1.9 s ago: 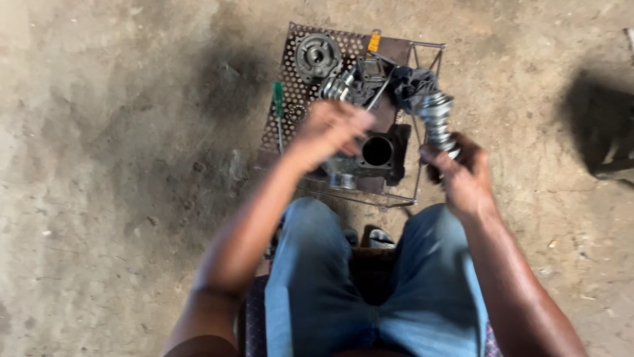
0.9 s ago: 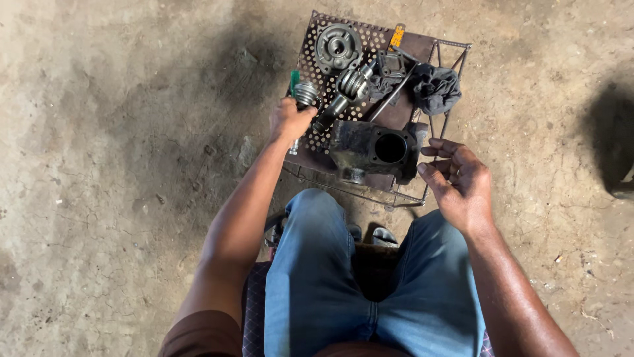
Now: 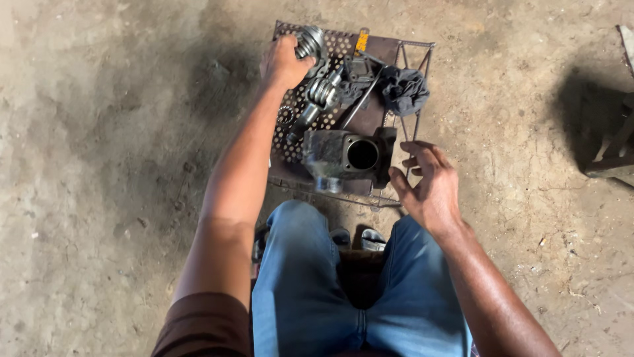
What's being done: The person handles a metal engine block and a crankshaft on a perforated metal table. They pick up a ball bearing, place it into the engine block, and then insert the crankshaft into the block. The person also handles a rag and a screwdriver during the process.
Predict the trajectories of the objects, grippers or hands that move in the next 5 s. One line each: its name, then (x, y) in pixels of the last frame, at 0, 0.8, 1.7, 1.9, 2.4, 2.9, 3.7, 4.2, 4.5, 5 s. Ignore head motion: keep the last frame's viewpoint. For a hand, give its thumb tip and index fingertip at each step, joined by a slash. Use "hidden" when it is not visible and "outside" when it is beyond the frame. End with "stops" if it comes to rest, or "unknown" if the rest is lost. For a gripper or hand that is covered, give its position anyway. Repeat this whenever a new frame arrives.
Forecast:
steel worm gear shaft: (305, 48) (322, 56) (316, 66) stops
dark metal engine block: (348, 158) (348, 158) (347, 152) (347, 156) (359, 159) (369, 157) (373, 145) (373, 143) (371, 146) (385, 151)
ball bearing ring: hidden hidden hidden hidden (362, 162) (362, 162) hidden hidden hidden (376, 173)
left hand: (313, 59)/(296, 42) (321, 73)/(318, 58) (330, 135)/(295, 133) (335, 133)/(315, 128) (399, 146)/(387, 123) (348, 130)/(327, 97) (343, 161)/(335, 152) (338, 161)/(332, 142) (335, 162)/(327, 141) (361, 170)/(363, 142)
right hand: (397, 169)/(406, 147) (396, 171)/(406, 146) (384, 152)/(385, 157) (382, 169)/(378, 169) (338, 227)/(341, 194) (382, 210)/(384, 193) (369, 198)/(368, 168) (365, 174)/(368, 179) (365, 169)/(369, 159) (390, 174)/(383, 166)

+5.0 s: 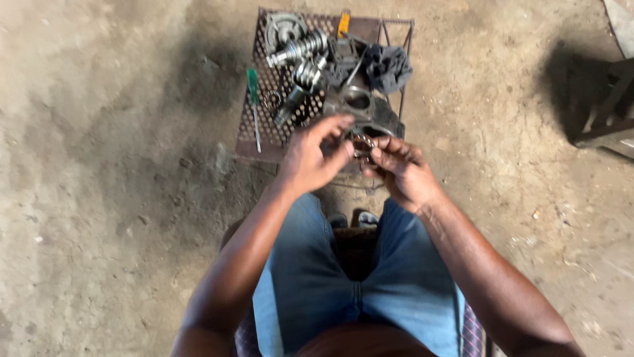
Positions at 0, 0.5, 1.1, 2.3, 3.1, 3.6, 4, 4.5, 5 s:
ball bearing ring: (362, 149) (370, 148) (367, 147) (369, 148) (322, 111) (300, 108) (278, 108) (272, 106) (268, 104)
dark gray rag: (387, 67) (387, 67) (387, 67) (387, 67) (425, 40) (380, 76) (389, 79) stops
square metal cover plate: (343, 51) (343, 51) (343, 51) (343, 51) (343, 51) (343, 51) (343, 51) (348, 59) (369, 37)
left hand: (348, 149)/(348, 120) (365, 168)/(366, 127) (362, 165)/(359, 130) (359, 154)/(361, 132) (318, 116)/(322, 92) (312, 112)/(309, 97) (291, 110)/(285, 98) (287, 109)/(277, 97) (285, 106)/(275, 92)
right hand: (377, 151)/(370, 144) (389, 147)/(379, 140) (373, 166)/(379, 134) (382, 159)/(383, 156) (513, 27)/(495, 32) (395, 97)/(403, 72) (408, 87)/(410, 74) (355, 80)/(360, 49) (397, 28)/(395, 28)

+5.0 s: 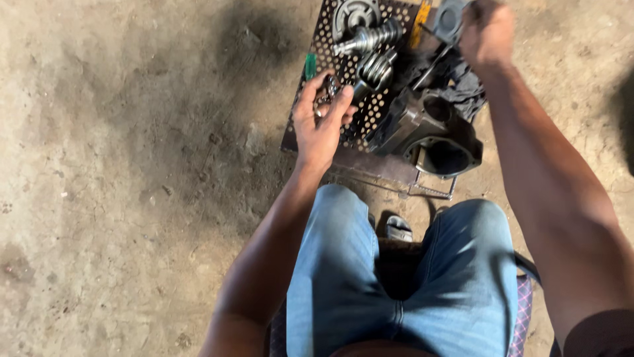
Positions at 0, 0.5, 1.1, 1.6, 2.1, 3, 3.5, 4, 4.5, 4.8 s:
ball bearing ring: (331, 86) (289, 72) (301, 71) (312, 74) (396, 133) (430, 152) (422, 151) stops
square metal cover plate: (451, 20) (359, 176) (349, 155) (346, 147) stops
left hand: (346, 90)/(333, 71) (298, 69)/(299, 58) (311, 71)/(309, 57) (316, 72)/(323, 63) (388, 115)/(402, 122) (432, 174)/(435, 136) (430, 173)/(429, 129) stops
right hand: (471, 12)/(469, 11) (386, 164)/(377, 159) (356, 166)/(373, 153) (361, 170)/(368, 163) (436, 150)/(433, 132) (439, 148)/(441, 138) (444, 153)/(440, 140) (442, 155)/(436, 142) (444, 157)/(432, 142) (444, 159)/(431, 141)

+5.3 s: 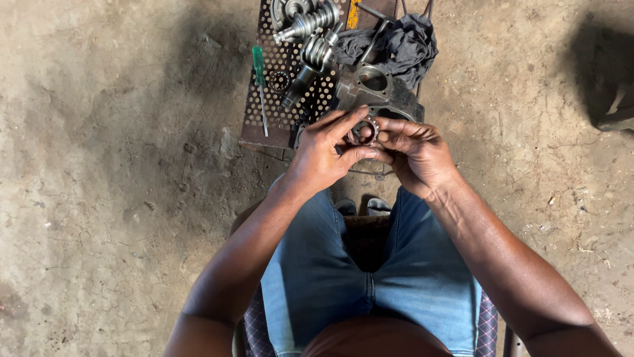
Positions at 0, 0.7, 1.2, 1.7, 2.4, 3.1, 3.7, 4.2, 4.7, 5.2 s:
left hand: (373, 153)/(367, 106) (375, 157)/(370, 109) (372, 158)/(370, 111) (372, 161)/(375, 117) (367, 157)/(375, 118) (369, 162)/(371, 112) (359, 152)/(369, 110) (363, 156)/(373, 116) (371, 154)/(365, 108) (363, 152)/(365, 107)
right hand: (388, 135)/(377, 123) (389, 135)/(372, 120) (389, 135)/(379, 131) (390, 135)/(374, 131) (387, 137)/(375, 132) (386, 136)/(372, 129) stops

